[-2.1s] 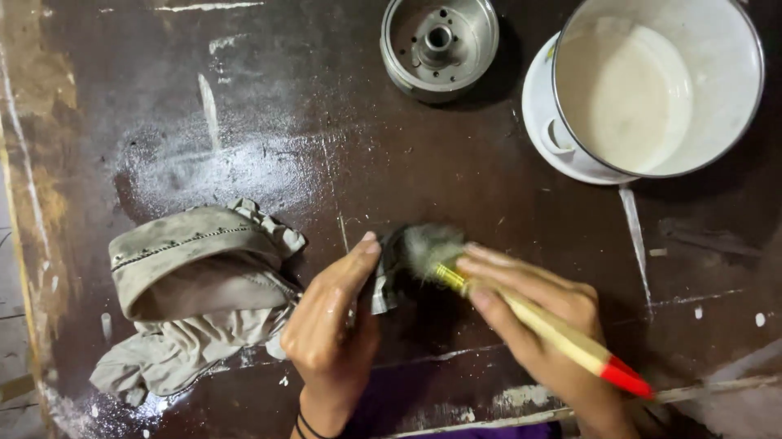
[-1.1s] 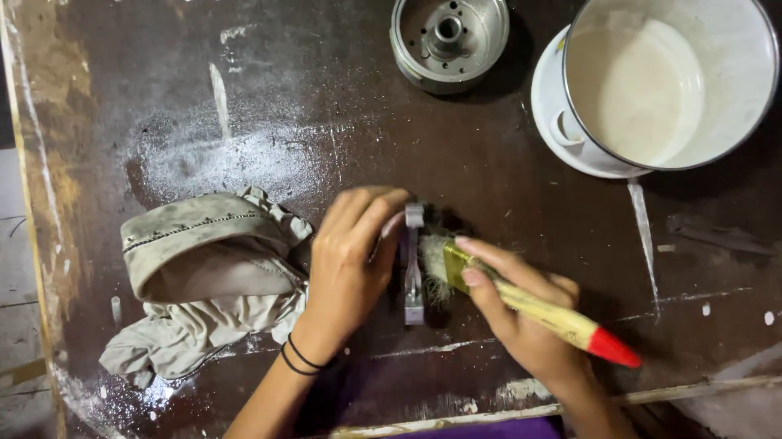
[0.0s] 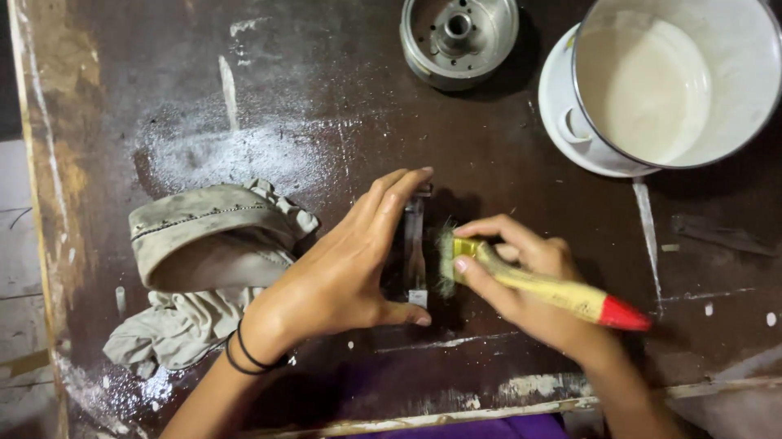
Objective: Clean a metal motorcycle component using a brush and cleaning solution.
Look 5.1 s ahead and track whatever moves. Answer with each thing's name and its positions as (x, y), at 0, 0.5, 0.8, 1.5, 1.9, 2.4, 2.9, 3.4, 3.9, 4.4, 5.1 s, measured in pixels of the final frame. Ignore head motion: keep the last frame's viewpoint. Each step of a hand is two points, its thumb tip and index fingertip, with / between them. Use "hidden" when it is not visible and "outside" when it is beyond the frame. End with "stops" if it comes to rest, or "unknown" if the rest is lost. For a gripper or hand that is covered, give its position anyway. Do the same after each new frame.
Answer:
paintbrush with red-tipped wooden handle: (544, 288) (552, 258) (548, 260) (527, 338) (524, 386) (539, 375) (559, 350) (534, 278) (544, 284) (541, 285) (529, 284)
left hand: (426, 327)/(425, 169) (421, 321)/(422, 171) (424, 322)/(419, 172) (421, 322)/(431, 178) (405, 333)/(421, 175) (417, 327)/(425, 174) (423, 327)/(423, 173) (429, 326)/(427, 171) (427, 329)/(429, 173) stops
right hand: (465, 259)/(468, 229) (486, 241)/(473, 220) (472, 255)/(464, 225) (448, 323)/(423, 286) (459, 372)/(437, 330) (480, 342)/(456, 303) (477, 323)/(456, 286) (465, 273)/(448, 232) (465, 304)/(440, 278) (468, 304)/(446, 277) (464, 260)/(439, 221)

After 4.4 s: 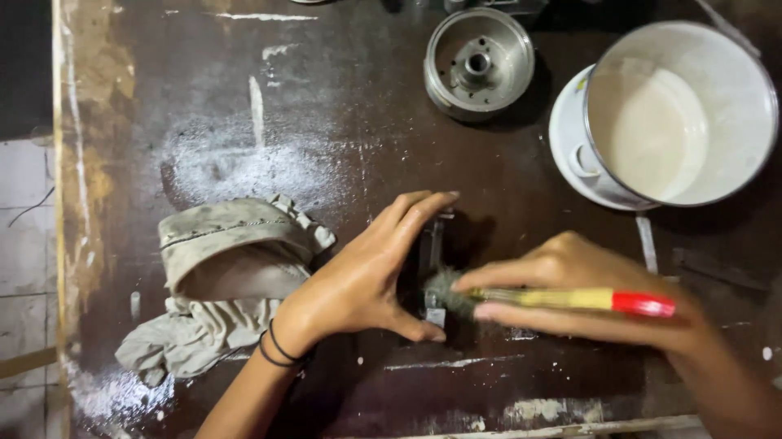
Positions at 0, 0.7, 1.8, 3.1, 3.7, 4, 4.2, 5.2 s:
paintbrush with red-tipped wooden handle: (552, 299) (541, 298) (556, 282) (526, 296) (513, 294) (510, 292) (518, 297) (515, 305)
left hand: (438, 341)/(452, 192) (438, 341)/(449, 190) (442, 344)/(451, 192) (437, 330)/(441, 187) (440, 322)/(434, 183) (440, 324)/(434, 183) (442, 323)/(433, 182) (443, 326)/(440, 185)
right hand: (483, 315)/(459, 289) (479, 273)/(456, 235) (487, 278)/(464, 240) (474, 285)/(455, 248) (470, 266)/(453, 226) (466, 270)/(449, 232) (467, 266)/(450, 231) (479, 267)/(463, 227)

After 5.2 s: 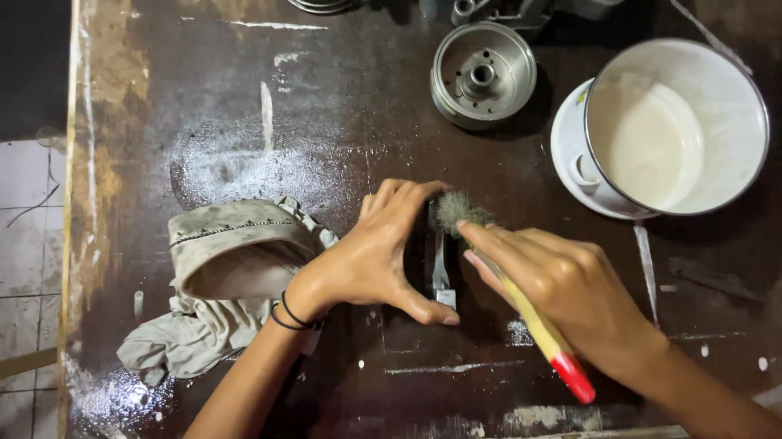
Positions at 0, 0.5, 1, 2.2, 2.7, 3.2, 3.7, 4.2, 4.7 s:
paintbrush with red-tipped wooden handle: (518, 301) (523, 279) (522, 298) (540, 252) (564, 242) (559, 252) (519, 252) (514, 217) (497, 214)
right hand: (483, 264)/(468, 225) (475, 257)/(466, 221) (471, 263)/(461, 225) (483, 248)/(469, 211) (491, 272)/(463, 248) (488, 282)/(462, 257) (458, 256)/(439, 223) (469, 278)/(450, 241) (483, 248)/(464, 225)

